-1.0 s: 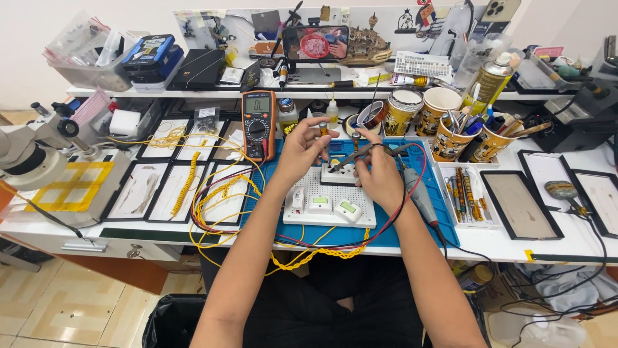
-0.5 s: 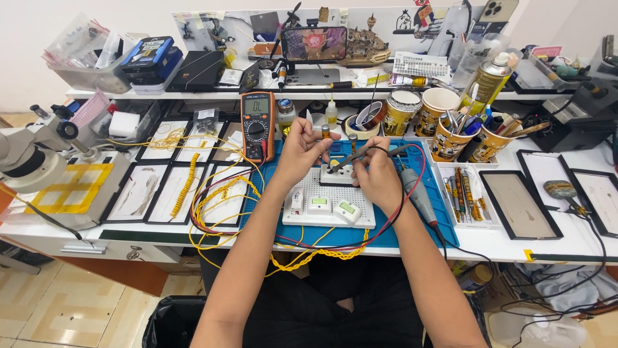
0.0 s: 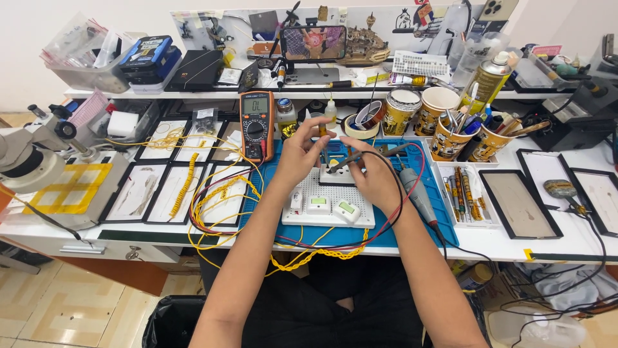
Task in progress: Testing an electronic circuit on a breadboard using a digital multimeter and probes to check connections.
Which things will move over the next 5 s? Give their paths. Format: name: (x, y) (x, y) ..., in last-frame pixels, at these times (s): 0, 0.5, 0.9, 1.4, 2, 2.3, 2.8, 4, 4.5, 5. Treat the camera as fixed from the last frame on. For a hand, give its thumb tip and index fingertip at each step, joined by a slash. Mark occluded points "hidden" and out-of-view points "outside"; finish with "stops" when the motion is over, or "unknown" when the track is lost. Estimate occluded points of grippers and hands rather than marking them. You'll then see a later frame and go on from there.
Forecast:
small orange and black screwdriver: (323, 136) (335, 142) (324, 134) (323, 136) (323, 144) (321, 136) (328, 135) (338, 145) (341, 155) (318, 141)
left hand: (329, 140)/(331, 120) (338, 150)/(344, 125) (331, 143)/(331, 119) (332, 143)/(328, 117) (328, 140)/(338, 128) (330, 140)/(327, 116) (328, 140)/(331, 117) (339, 151)/(348, 131) (340, 151)/(349, 136) (325, 137)/(330, 125)
right hand: (351, 159)/(344, 132) (350, 156)/(350, 132) (358, 154)/(350, 138) (354, 161)/(350, 133) (355, 159)/(352, 134) (351, 164)/(343, 139) (353, 160)/(349, 144) (352, 160)/(352, 134) (353, 159)/(347, 143) (350, 160)/(347, 143)

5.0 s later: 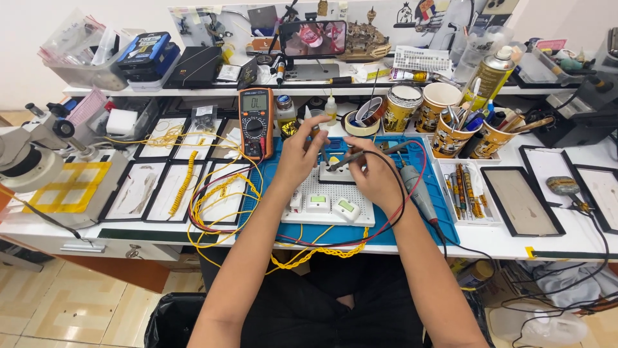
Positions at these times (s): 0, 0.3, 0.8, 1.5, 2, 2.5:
small orange and black screwdriver: (318, 136) (322, 136) (329, 147) (328, 154) (317, 136) (331, 141)
left hand: (325, 132)/(330, 121) (328, 138)/(335, 116) (339, 150)/(347, 127) (344, 156)/(345, 143) (331, 145)/(319, 113) (338, 146)/(341, 118)
right hand: (350, 155)/(348, 139) (348, 156)/(345, 134) (350, 151)/(359, 126) (347, 159)/(347, 123) stops

